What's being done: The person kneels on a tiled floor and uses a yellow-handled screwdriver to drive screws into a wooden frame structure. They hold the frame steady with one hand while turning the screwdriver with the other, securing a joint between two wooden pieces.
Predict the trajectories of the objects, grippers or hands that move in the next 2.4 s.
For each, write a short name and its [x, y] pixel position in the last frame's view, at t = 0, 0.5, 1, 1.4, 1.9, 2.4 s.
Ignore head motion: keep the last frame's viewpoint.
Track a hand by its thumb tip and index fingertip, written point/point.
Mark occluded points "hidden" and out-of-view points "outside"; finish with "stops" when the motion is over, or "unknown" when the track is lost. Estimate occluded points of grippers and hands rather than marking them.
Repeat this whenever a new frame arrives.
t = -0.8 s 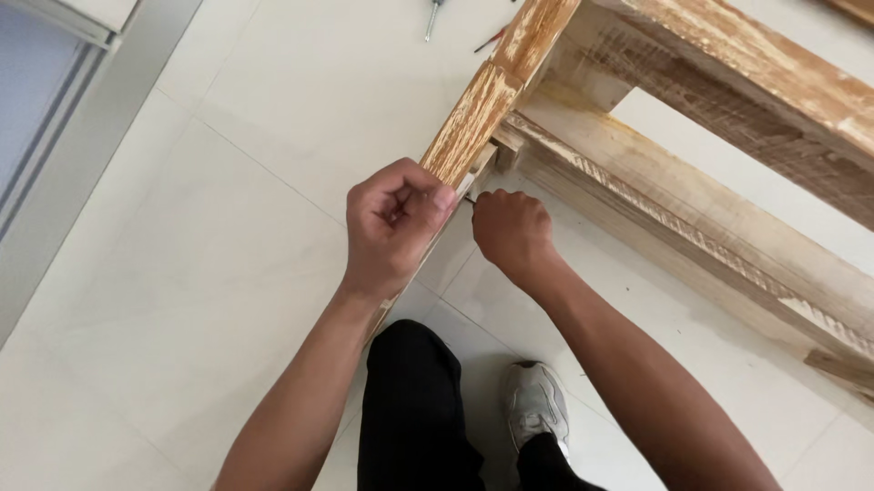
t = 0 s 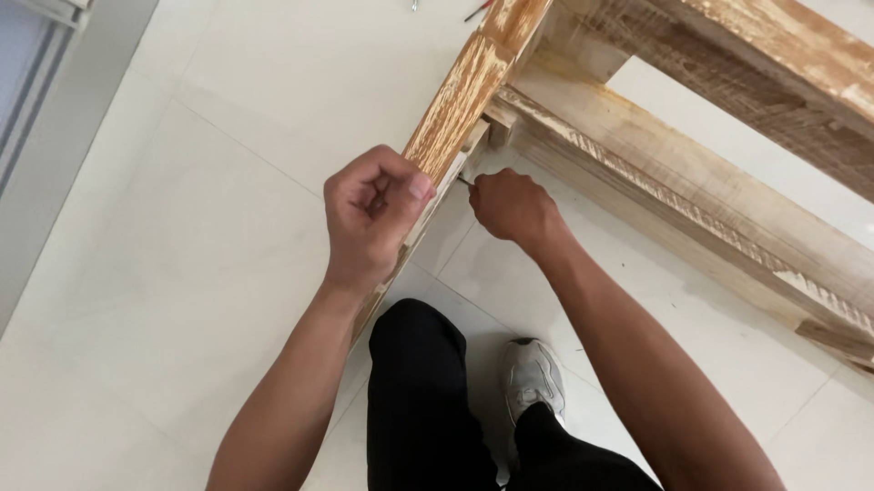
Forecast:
yellow-handled screwdriver: [474, 187] [472, 177] [469, 185] [626, 305] [673, 325] hidden
left hand: [426, 176]/[427, 190] [422, 181]/[423, 194] [429, 174]/[422, 190] [436, 171]/[431, 188] [455, 181]/[445, 191] [488, 215]/[481, 221]
right hand: [474, 192]/[490, 218] [478, 203]/[489, 224] [490, 195]/[501, 204] [603, 331]/[605, 359] [677, 299]/[694, 306] [769, 269]/[740, 246]

